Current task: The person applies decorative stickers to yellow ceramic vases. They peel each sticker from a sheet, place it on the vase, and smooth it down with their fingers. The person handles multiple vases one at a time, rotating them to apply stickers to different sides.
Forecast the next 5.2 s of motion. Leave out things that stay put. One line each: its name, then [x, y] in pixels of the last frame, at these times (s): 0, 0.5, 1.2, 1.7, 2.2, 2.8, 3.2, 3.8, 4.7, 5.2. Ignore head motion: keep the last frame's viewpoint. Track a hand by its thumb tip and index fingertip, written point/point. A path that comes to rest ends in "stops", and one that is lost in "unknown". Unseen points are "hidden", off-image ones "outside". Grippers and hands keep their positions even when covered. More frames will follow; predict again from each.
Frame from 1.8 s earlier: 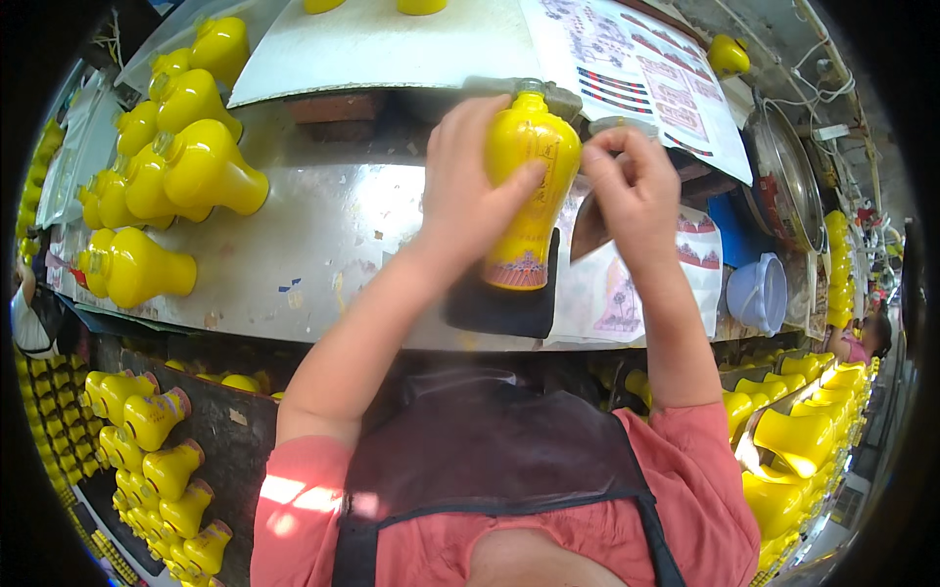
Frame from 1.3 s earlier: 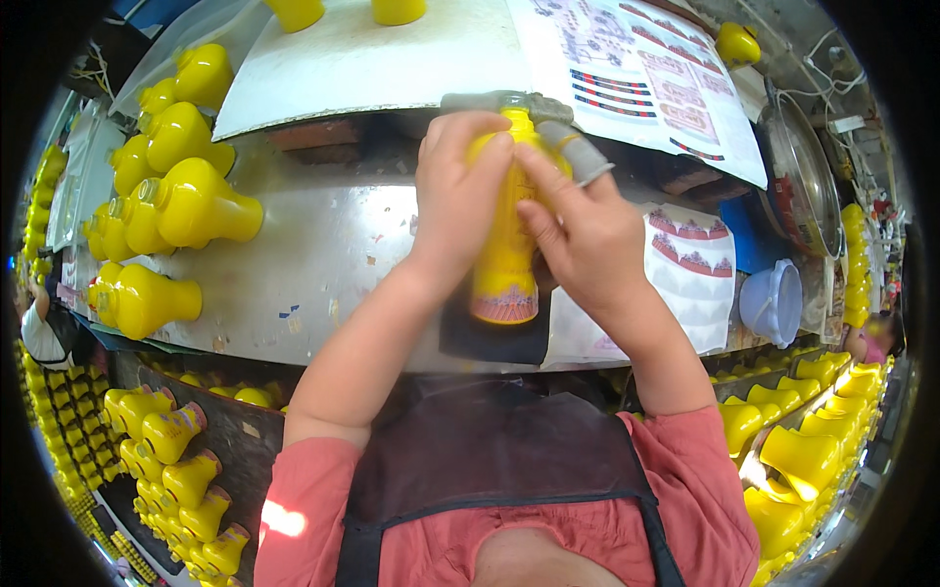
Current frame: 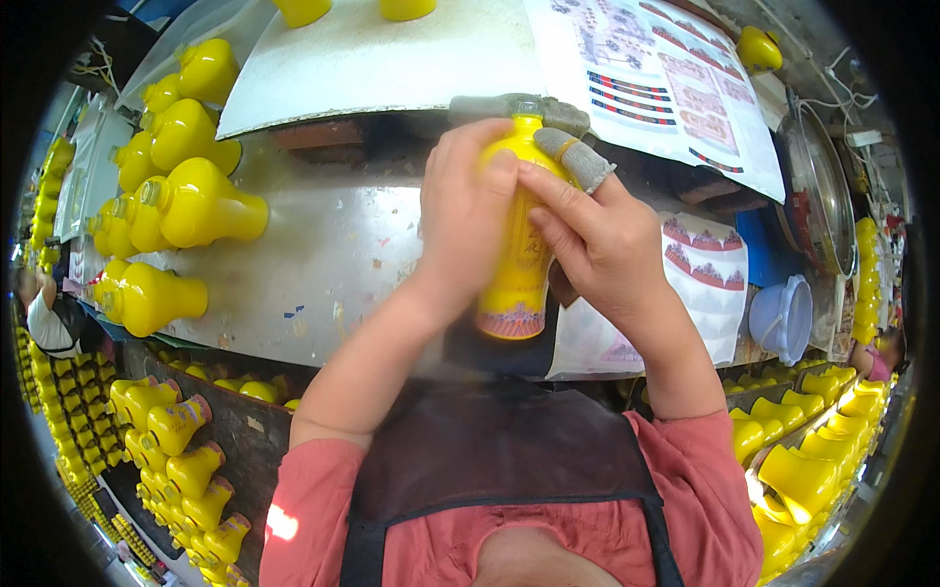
flat brown scraper: [564, 282] [573, 286] [559, 125] [526, 302] [572, 267] [528, 294] [567, 298] [569, 295] [581, 302] [572, 143]
left hand: [491, 150]/[501, 135] [517, 209]/[531, 161] [533, 209]/[508, 132] [488, 152]/[511, 136] [482, 152]/[492, 124] [490, 156]/[490, 127] [508, 142]/[505, 129] [507, 134]/[500, 128] [503, 148]/[505, 133] [505, 175]/[493, 132]
right hand: [539, 212]/[520, 167] [539, 215]/[535, 148] [565, 116]/[558, 79] [523, 341]/[503, 345] [574, 280]/[588, 277] [542, 291]/[537, 277] [529, 228]/[543, 163] [532, 233]/[547, 162] [549, 224]/[565, 158] [575, 138]/[568, 104]

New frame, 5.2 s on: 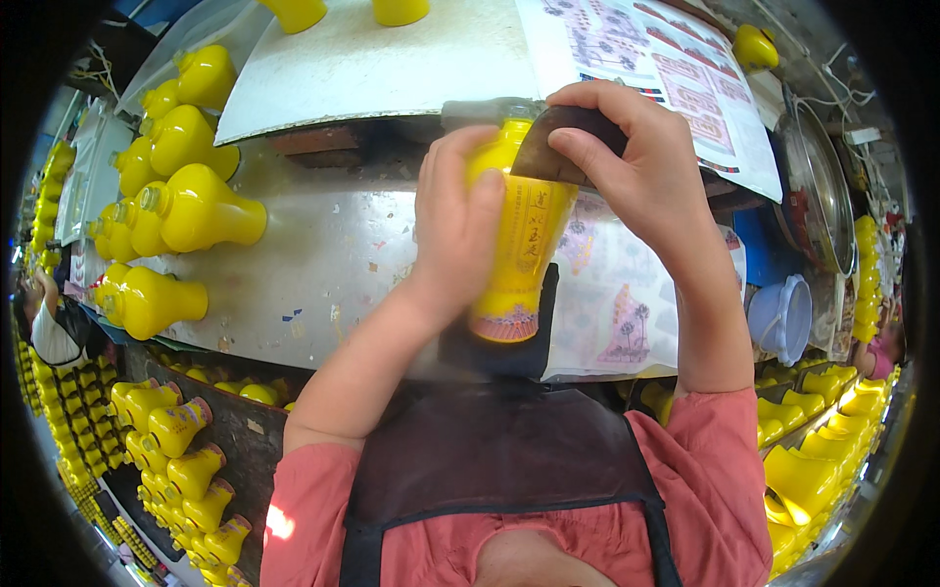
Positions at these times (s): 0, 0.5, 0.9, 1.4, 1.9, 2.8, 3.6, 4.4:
flat brown scraper: [562, 147] [551, 132] [503, 256] [492, 308] [545, 285] [564, 332] [594, 225] [575, 180]
left hand: [497, 179]/[485, 136] [536, 176]/[503, 131] [493, 123]/[503, 122] [539, 179]/[510, 132] [481, 153]/[486, 132] [496, 171]/[493, 139] [480, 159]/[492, 137] [499, 150]/[501, 129]
right hand: [565, 142]/[558, 108] [559, 123]/[552, 88] [541, 274]/[508, 272] [506, 339]/[493, 331] [568, 302]/[569, 300] [521, 266]/[541, 192] [599, 211]/[595, 185] [575, 164]/[601, 145]

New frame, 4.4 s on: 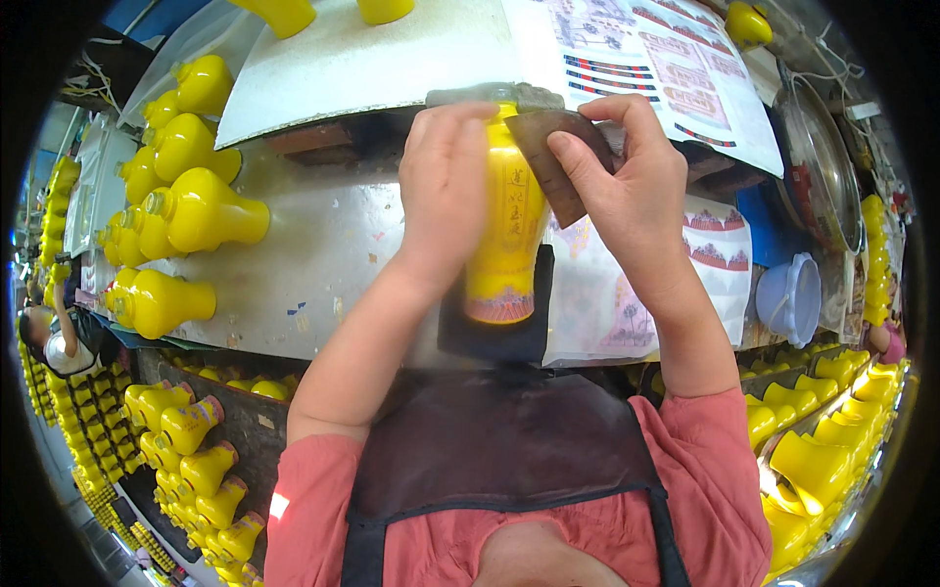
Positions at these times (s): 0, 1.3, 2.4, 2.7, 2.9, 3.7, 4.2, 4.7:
flat brown scraper: [561, 158] [524, 131] [574, 238] [552, 256] [493, 298] [563, 296] [648, 337] [619, 392]
left hand: [484, 134]/[486, 114] [517, 197]/[463, 123] [496, 284]/[453, 191] [512, 298]/[480, 212] [509, 288]/[460, 206] [504, 296]/[452, 203] [479, 215]/[433, 150] [469, 211]/[431, 154]
right hand: [559, 142]/[585, 122] [517, 115]/[517, 89] [555, 256]/[572, 251] [544, 266]/[557, 259] [510, 293]/[505, 292] [542, 223]/[554, 184] [649, 283]/[647, 278] [619, 360]/[628, 331]

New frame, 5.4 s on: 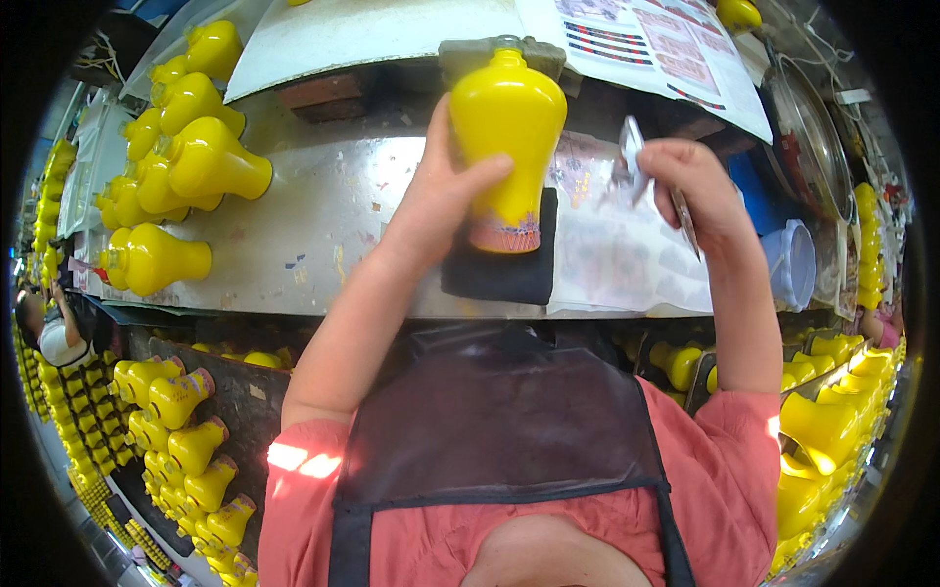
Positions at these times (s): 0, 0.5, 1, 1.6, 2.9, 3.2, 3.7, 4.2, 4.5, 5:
flat brown scraper: [684, 223] hidden hidden [566, 191] [560, 246] [566, 247] [565, 245] [568, 244] [571, 237] [561, 233]
purple lotus flower sticker: [626, 167] [508, 122] [513, 136] stops
left hand: [509, 164]/[470, 95] [474, 106]/[449, 75] [500, 135]/[442, 82] [512, 182]/[449, 108] [466, 167]/[449, 112] [463, 170]/[443, 115] [479, 185]/[449, 111] [467, 176]/[447, 112] [498, 181]/[475, 91] [515, 180]/[503, 94]
right hand: [638, 156]/[624, 167] [538, 205]/[518, 169] [537, 234]/[522, 193] [531, 125]/[507, 80] [533, 183]/[564, 110] [535, 180]/[564, 108] [534, 183]/[562, 108] [541, 178]/[563, 109] [545, 169]/[566, 103] [532, 172]/[563, 103]

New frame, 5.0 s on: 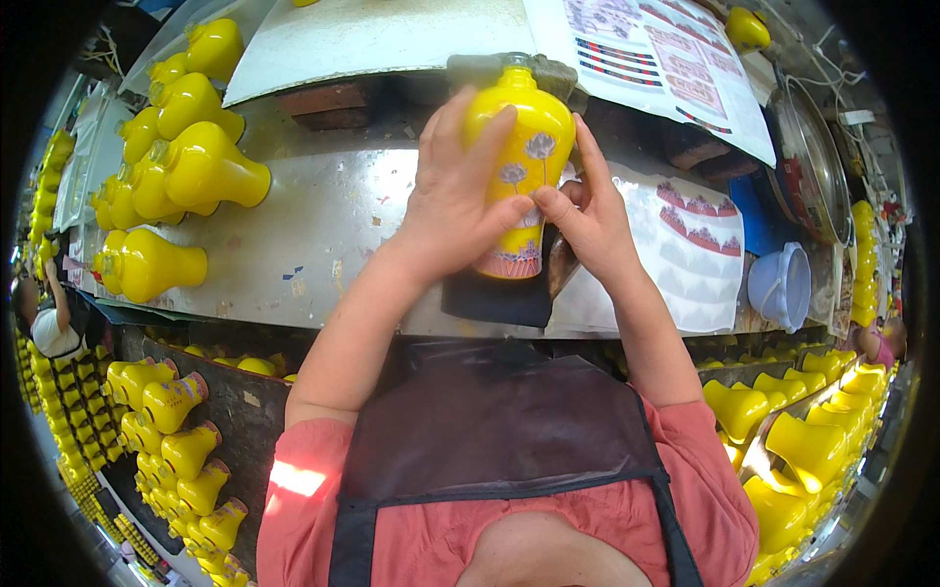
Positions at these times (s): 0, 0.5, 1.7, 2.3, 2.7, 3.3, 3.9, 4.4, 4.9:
flat brown scraper: [562, 255] [563, 259] [572, 228] [624, 164] [529, 75] [544, 203] [556, 271] stops
left hand: [519, 201]/[512, 114] [510, 198]/[512, 114] [532, 202]/[470, 107] [534, 202]/[471, 105] [521, 197]/[471, 104] [496, 168]/[450, 106] [502, 194]/[440, 125] [511, 204]/[446, 126] [505, 201]/[453, 120]
right hand: [536, 194]/[570, 123] [539, 198]/[568, 126] [531, 146]/[561, 97] [607, 75]/[592, 82] [556, 95]/[517, 59] [566, 241]/[553, 228] [526, 201]/[564, 139] [524, 207]/[559, 141] [525, 205]/[556, 140]

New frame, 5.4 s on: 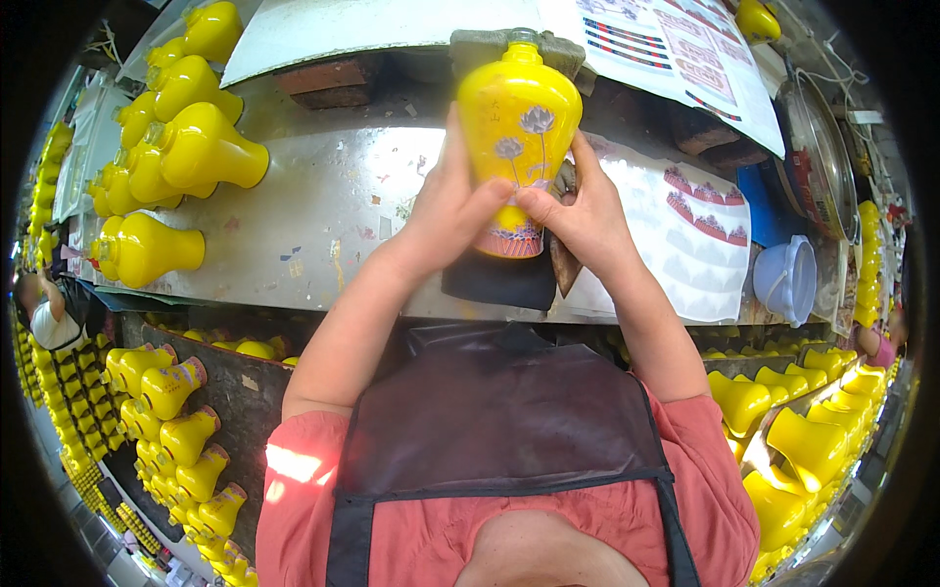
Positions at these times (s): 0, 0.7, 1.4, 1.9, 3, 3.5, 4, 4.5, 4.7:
flat brown scraper: [566, 255] [571, 256] [551, 116] [580, 149] [510, 227] [564, 215] [594, 190] stops
purple lotus flower sticker: [517, 147] [513, 147] [510, 152] [509, 149] [531, 150] [548, 147] [551, 168] [543, 153] [542, 150]
left hand: [509, 182]/[458, 98] [518, 183]/[469, 83] [525, 187]/[464, 79] [512, 127]/[454, 80] [504, 113]/[477, 59] [519, 150]/[468, 70] [536, 150]/[484, 56] [544, 152]/[490, 55] [545, 147]/[496, 59]
right hand: [520, 193]/[556, 120] [526, 192]/[555, 128] [557, 130]/[561, 91] [576, 153]/[595, 125] [531, 224]/[522, 201] [544, 135]/[577, 86] [527, 106]/[559, 78] [553, 106]/[530, 77] [554, 119]/[525, 78]

